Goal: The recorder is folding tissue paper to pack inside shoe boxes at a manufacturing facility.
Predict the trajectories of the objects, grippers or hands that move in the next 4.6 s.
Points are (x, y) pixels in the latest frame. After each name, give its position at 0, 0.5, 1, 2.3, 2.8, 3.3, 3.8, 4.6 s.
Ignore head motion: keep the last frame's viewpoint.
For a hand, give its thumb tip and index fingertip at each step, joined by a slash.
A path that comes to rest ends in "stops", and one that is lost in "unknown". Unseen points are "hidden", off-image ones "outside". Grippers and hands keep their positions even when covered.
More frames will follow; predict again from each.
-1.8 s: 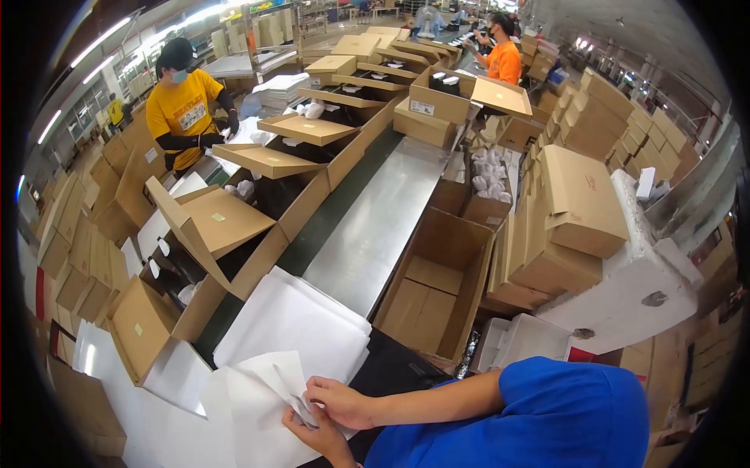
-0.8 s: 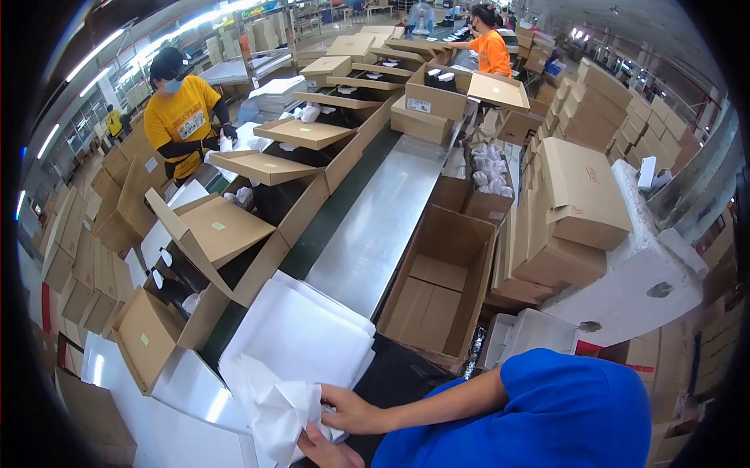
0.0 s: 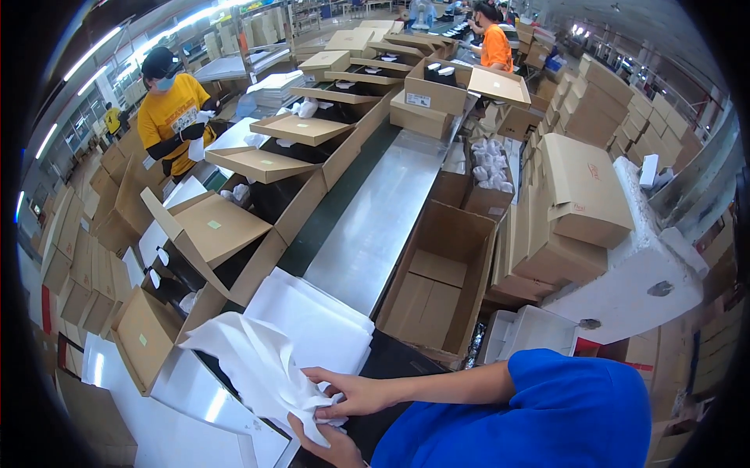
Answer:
off-white stuffing paper: (264, 369) (279, 394) (287, 401) (278, 357) (273, 358) (274, 365) (284, 360) (282, 363)
white tissue wrapping sheet: (307, 325) (307, 325) (307, 325) (307, 325) (307, 325) (307, 325) (307, 325) (306, 348)
left hand: (311, 417)/(301, 407) (310, 417)/(302, 403) (303, 416)/(293, 403) (325, 409)/(316, 403) (312, 400)/(309, 398) (315, 401)/(305, 396) (333, 396)/(303, 364) (327, 393)/(302, 367)
right hand: (315, 410)/(298, 377) (321, 413)/(305, 405) (330, 426)/(286, 397) (326, 375)/(311, 373) (319, 373)/(303, 367) (337, 388)/(295, 383) (327, 365)/(303, 351) (361, 336)/(356, 330)

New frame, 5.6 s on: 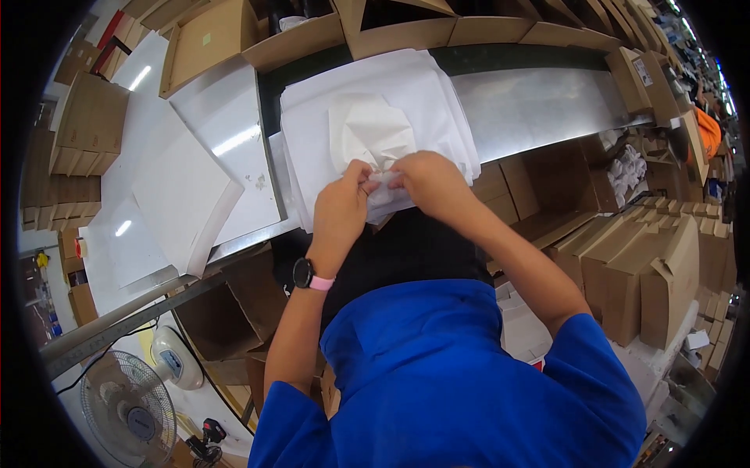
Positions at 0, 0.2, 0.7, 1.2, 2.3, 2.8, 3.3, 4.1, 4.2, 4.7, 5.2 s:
off-white stuffing paper: (373, 135) (372, 121) (366, 119) (343, 127) hidden hidden hidden hidden hidden hidden hidden
white tissue wrapping sheet: (384, 181) (386, 168) (395, 154) (382, 155) (367, 134) (377, 115) (362, 108) (326, 159) (332, 178) (328, 196) (349, 223)
left hand: (371, 182)/(366, 172) (369, 165)/(363, 152) (382, 181)/(375, 147) (379, 175)/(370, 146) (364, 142)/(363, 119) (366, 119)/(363, 108) (357, 102)/(351, 95) (360, 171)/(354, 154) (360, 186)/(354, 160) (325, 189)/(334, 181) (333, 191)/(363, 193)
right hand: (395, 182)/(395, 169) (387, 158)/(398, 154) (409, 137)/(420, 134) (359, 129)/(363, 123) (376, 130)/(370, 117) (379, 113)/(387, 107) (373, 117)/(365, 97) (361, 205)/(361, 171) (361, 219)/(359, 196) (375, 208)/(363, 181) (388, 272)/(348, 277)

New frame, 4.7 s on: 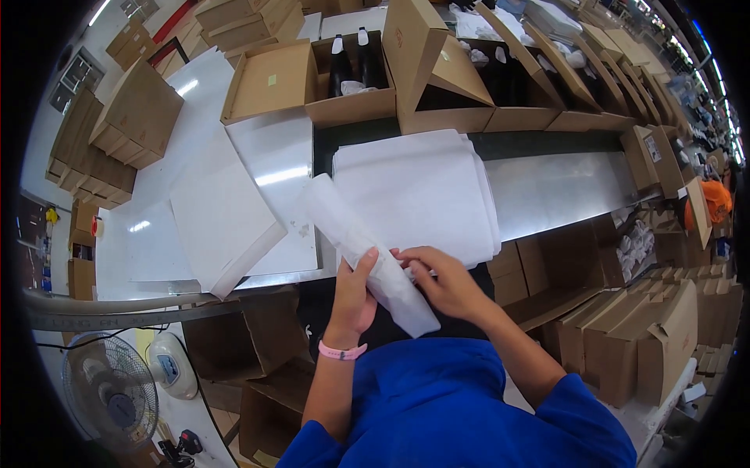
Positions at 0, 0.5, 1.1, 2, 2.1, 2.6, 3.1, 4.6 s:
white tissue wrapping sheet: (370, 255) (388, 281) (407, 270) (434, 290) (435, 294) (416, 310) (394, 286) (373, 273)
left hand: (371, 249)/(377, 243) (376, 251)/(400, 257) (398, 268)/(422, 253) (432, 342)/(440, 278) (431, 343)/(444, 281) (416, 323)/(412, 273) (391, 299)/(372, 245) (365, 264)/(334, 235)
right hand: (411, 271)/(403, 247) (414, 327)/(382, 326) (407, 313)/(401, 272) (436, 253)/(422, 225) (435, 254)/(424, 229) (420, 309)/(401, 265) (400, 300)/(388, 263) (380, 302)/(390, 271)

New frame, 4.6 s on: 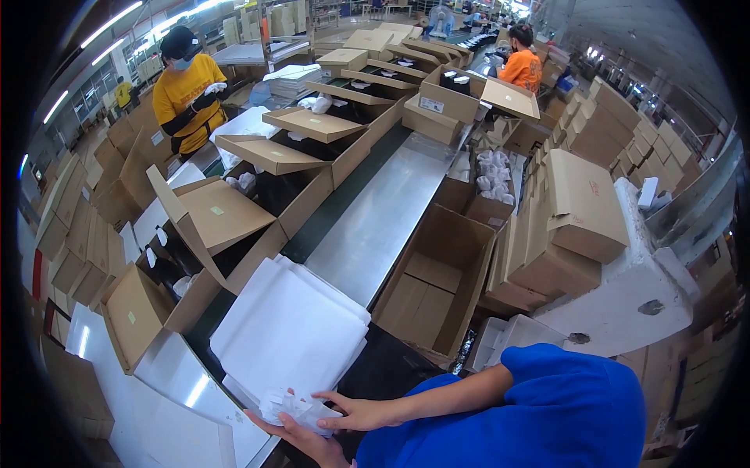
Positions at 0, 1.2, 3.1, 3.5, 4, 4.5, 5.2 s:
white tissue wrapping sheet: (296, 412) (313, 425) (287, 300) hidden hidden hidden hidden
left hand: (279, 414)/(250, 408) (322, 434)/(297, 408) (300, 423)/(252, 386) (221, 442)/(212, 434) (219, 439)/(201, 432) (194, 438)/(193, 437) (195, 437)/(189, 435)
right hand: (319, 426)/(312, 398) (334, 430)/(302, 412) (294, 308)/(273, 297) (350, 233)/(350, 224) (360, 271)/(356, 253) stops

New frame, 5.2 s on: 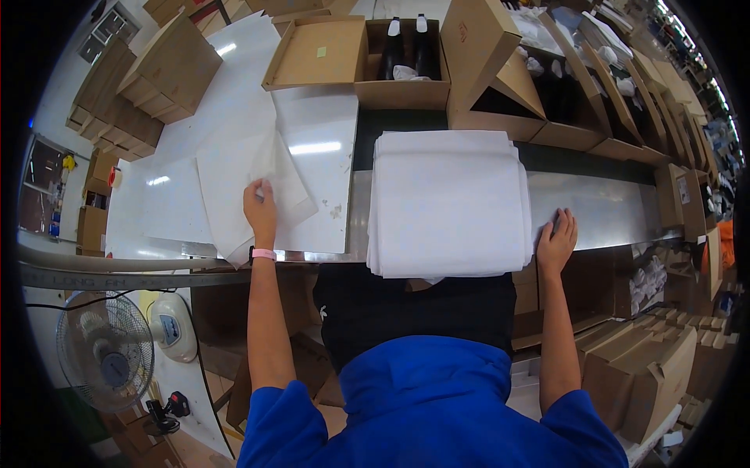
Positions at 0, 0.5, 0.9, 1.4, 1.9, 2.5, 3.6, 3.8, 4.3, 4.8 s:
off-white stuffing paper sheets: (255, 175) (259, 178) (253, 177) (397, 214) (372, 229) (375, 217) (401, 235) (389, 220) (417, 212) (454, 240)
left hand: (268, 185)/(263, 178) (290, 185)/(280, 176) (272, 176)/(266, 177) (459, 280)/(456, 268) (426, 270)/(403, 231) (415, 256)/(413, 240) (319, 200)/(326, 190) (432, 268)/(443, 243) (426, 257)/(411, 230) (435, 262)/(449, 257)
right hand: (551, 224)/(562, 210) (555, 225)/(566, 211) (559, 223)/(569, 208) (469, 221)/(467, 204) (442, 264)/(448, 240) (433, 271)/(435, 250) (481, 245)/(479, 233) (459, 240)/(456, 226) (457, 260)/(458, 238) (443, 306)/(457, 242)

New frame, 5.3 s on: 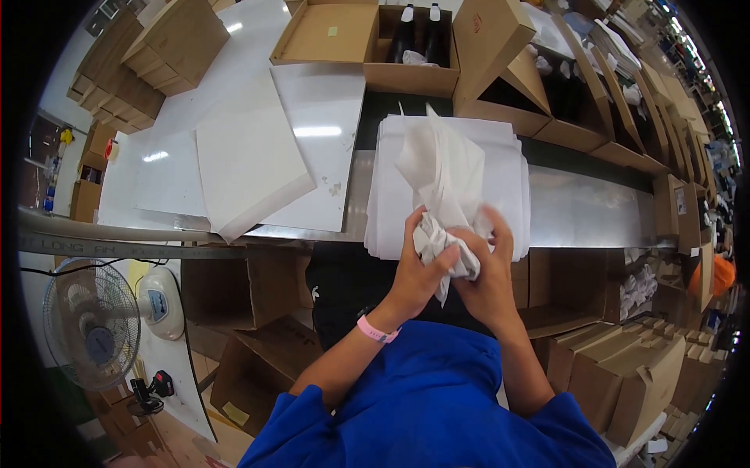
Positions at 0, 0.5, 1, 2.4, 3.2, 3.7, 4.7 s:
off-white stuffing paper sheets: (443, 199) (490, 182) (468, 181) (462, 179) (462, 166) (451, 148) (452, 135)
white tissue wrapping sheet: (398, 205) (398, 205) (398, 205) (553, 228) (537, 249) (513, 228) (513, 213)
left hand: (452, 245)/(427, 207) (452, 248)/(434, 206) (423, 246)/(420, 239) (407, 239)/(416, 231) (438, 237)/(454, 203) (436, 211)/(444, 186) (442, 191)/(449, 163)
right hand: (454, 271)/(458, 231) (484, 255)/(490, 224) (462, 248)/(463, 217) (446, 245)/(448, 205) (445, 219)/(444, 207) (439, 201)/(433, 185) (452, 180)/(448, 180)

